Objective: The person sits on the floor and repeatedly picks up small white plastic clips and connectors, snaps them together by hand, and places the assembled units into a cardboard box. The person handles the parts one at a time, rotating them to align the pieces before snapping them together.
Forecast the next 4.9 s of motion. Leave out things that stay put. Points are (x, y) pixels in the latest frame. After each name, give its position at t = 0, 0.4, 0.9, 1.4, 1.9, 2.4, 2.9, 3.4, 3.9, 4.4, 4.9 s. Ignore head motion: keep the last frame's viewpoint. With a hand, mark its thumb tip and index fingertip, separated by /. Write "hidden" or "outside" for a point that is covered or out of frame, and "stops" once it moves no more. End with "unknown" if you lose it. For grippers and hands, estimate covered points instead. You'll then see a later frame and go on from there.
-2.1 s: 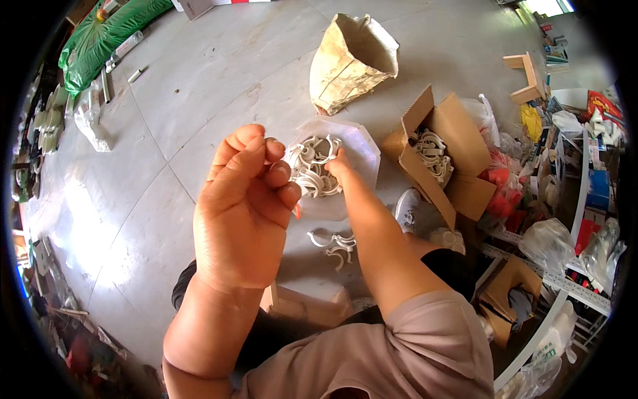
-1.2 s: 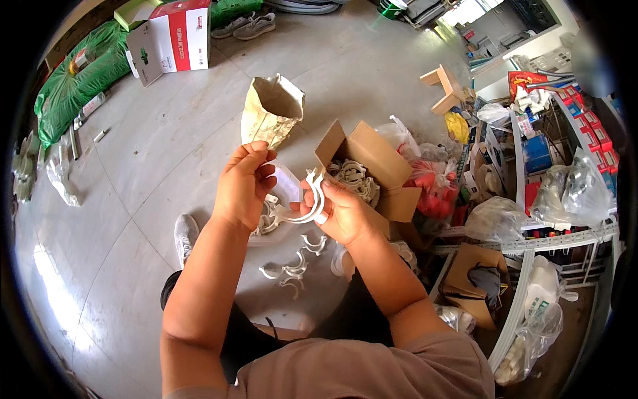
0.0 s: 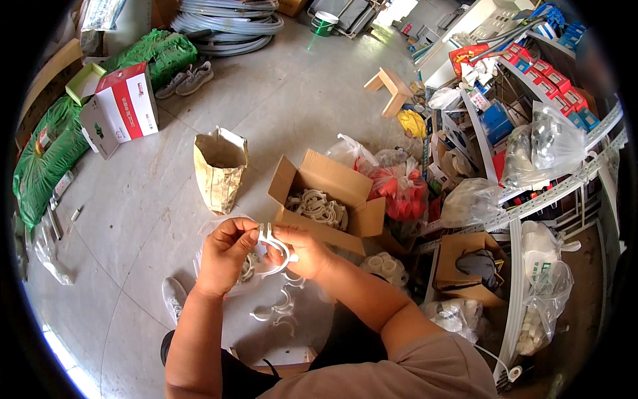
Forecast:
white plastic pipe clamp half: (280, 251) (284, 255) (304, 225) (262, 238) (270, 242) (278, 246) (321, 204) hidden hidden hidden hidden
white plastic pipe clamp half: hidden hidden hidden hidden hidden hidden hidden hidden hidden (231, 240) (276, 240)
left hand: (255, 233)/(257, 230) (251, 233)/(254, 226) (260, 236)/(265, 231) (250, 228)/(254, 231) (253, 230)/(254, 233) (242, 222)/(243, 219) (180, 223)/(182, 216) (154, 239)/(160, 234) (152, 232)/(159, 228) (163, 217)/(167, 214) (218, 211)/(222, 210)
right hand: (276, 228)/(266, 238) (288, 220)/(273, 237) (309, 196)/(294, 203) (266, 236)/(262, 233) (272, 233)/(267, 241) (277, 215)/(269, 225) (318, 208)/(323, 198) (242, 261)/(242, 255) (240, 248)/(242, 249) (232, 245)/(235, 233) (277, 216)/(264, 217)

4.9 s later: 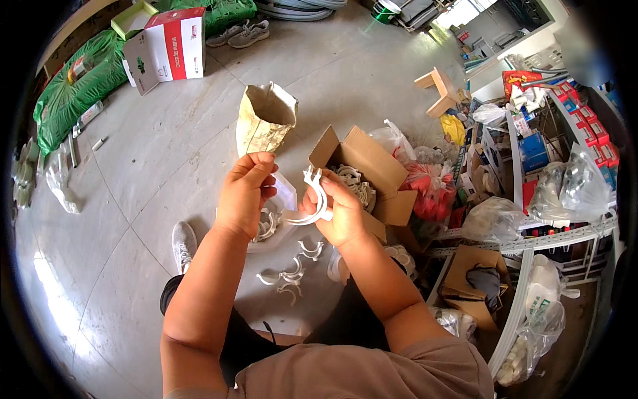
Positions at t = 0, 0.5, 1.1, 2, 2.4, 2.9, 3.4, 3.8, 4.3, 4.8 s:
white plastic pipe clamp half: (319, 202) (330, 208) (323, 201) (348, 191) (349, 188) (313, 189) (312, 189) (312, 188) (316, 189) (317, 193)
left hand: (267, 159)/(271, 159) (308, 183)/(309, 186) (299, 177)/(302, 179) (297, 173)/(299, 171) (312, 190)/(318, 189) (295, 174)/(302, 181) (298, 174)/(303, 185) (299, 175)/(305, 182) (303, 176)/(309, 182) (303, 178)/(306, 186)
right hand: (327, 178)/(313, 176) (334, 187)/(334, 180) (328, 183)/(330, 175) (357, 169)/(350, 168) (359, 162)/(350, 164) (313, 195)/(316, 191) (313, 195)/(315, 195) (312, 195)/(313, 193) (315, 197)/(316, 193) (318, 201)/(324, 197)

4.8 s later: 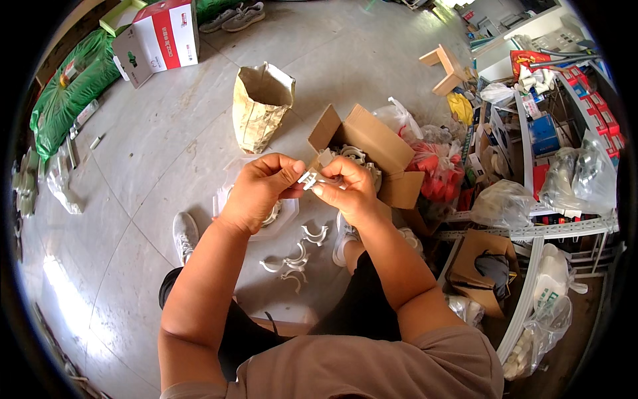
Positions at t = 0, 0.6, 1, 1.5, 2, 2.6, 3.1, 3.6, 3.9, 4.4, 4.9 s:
white plastic pipe clamp half: (314, 179) (316, 194) (312, 194) (367, 161) hidden hidden hidden hidden hidden hidden hidden
white plastic pipe clamp half: hidden hidden hidden hidden hidden hidden (262, 170) (312, 155) (301, 170) (321, 184) (315, 187)
left hand: (298, 162)/(302, 171) (302, 179)/(302, 175) (293, 180)/(290, 170) (239, 164)/(244, 157) (191, 162)/(197, 157) (172, 154)/(177, 152) (192, 136)/(193, 133) (278, 149)/(276, 147) (287, 157)/(280, 148) (307, 173)/(311, 164) (297, 166)/(298, 173)
right hand: (316, 187)/(323, 183) (326, 189)/(320, 187) (319, 192)/(313, 189) (362, 162)/(369, 155) (264, 203)/(263, 202) (260, 204)/(263, 203) (267, 179)/(278, 180) (307, 179)/(325, 185) (313, 193)/(330, 192) (326, 169)/(321, 175) (316, 181)/(317, 185)

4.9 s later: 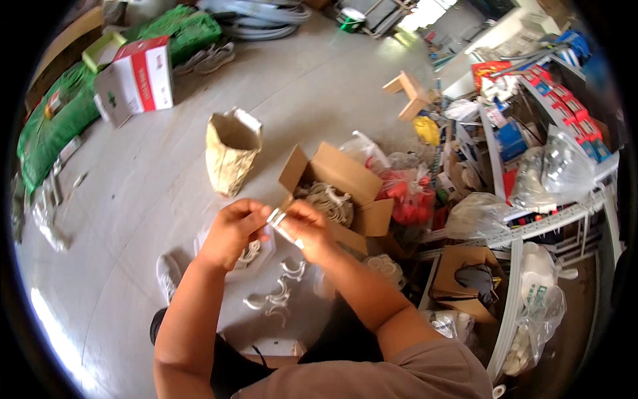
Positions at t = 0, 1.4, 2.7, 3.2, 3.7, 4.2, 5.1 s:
white plastic pipe clamp half: (283, 226) (287, 219) (283, 226) (320, 189) hidden hidden hidden
left hand: (266, 209)/(268, 215) (263, 206)/(271, 207) (264, 207)/(266, 213) (226, 192)/(233, 190) (185, 202)/(192, 199) (149, 206)/(159, 203) (233, 199)/(239, 203)
right hand: (284, 221)/(285, 224) (311, 186)/(300, 185) (286, 212)/(281, 216) (320, 194)/(321, 195) (257, 227)/(254, 218) (226, 243)/(220, 235) (273, 210)/(266, 214)

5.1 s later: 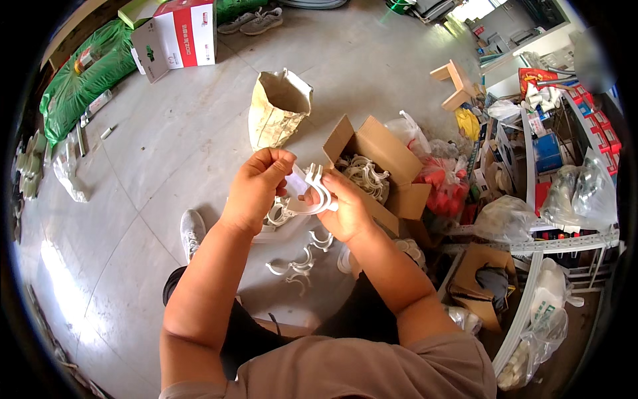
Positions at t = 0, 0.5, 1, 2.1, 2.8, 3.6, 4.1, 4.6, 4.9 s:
white plastic pipe clamp half: (320, 194) (321, 192) (326, 197) (316, 178) (327, 201) (318, 190) (318, 187) (336, 189) (377, 180)
left hand: (287, 157)/(291, 162) (306, 171)/(303, 181) (307, 174)/(305, 176) (303, 166)/(306, 171) (308, 182)/(306, 177) (305, 184)/(305, 185) (304, 182)/(303, 177) (299, 171)/(297, 155) (266, 150)/(267, 146)
right hand: (325, 174)/(317, 177) (328, 178)/(323, 181) (334, 172)/(326, 181) (322, 182)/(316, 183) (335, 176)/(324, 189) (326, 191)/(322, 197) (327, 190)/(317, 191) (343, 163)/(336, 171) (377, 167)/(373, 166)

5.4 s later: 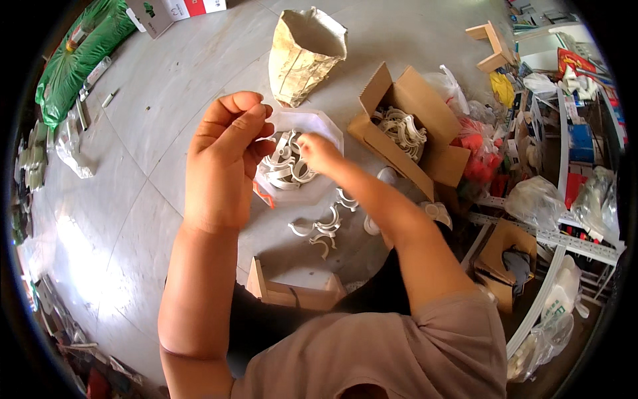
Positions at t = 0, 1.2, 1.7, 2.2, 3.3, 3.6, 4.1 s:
white plastic pipe clamp half: hidden (287, 170) (350, 132) (390, 179) (389, 180) (388, 178) (390, 174)
left hand: (256, 109)/(259, 103) (234, 102)/(237, 96) (296, 100)/(303, 94) (380, 163)/(376, 143) (377, 153)/(377, 142) (373, 158)/(375, 143) (376, 147)/(373, 137)
right hand: (305, 148)/(304, 141) (293, 180)/(294, 169) (377, 147)/(362, 146) (397, 155)/(378, 148) (395, 162)/(380, 156) (395, 162)/(381, 156) (401, 158)/(386, 154)

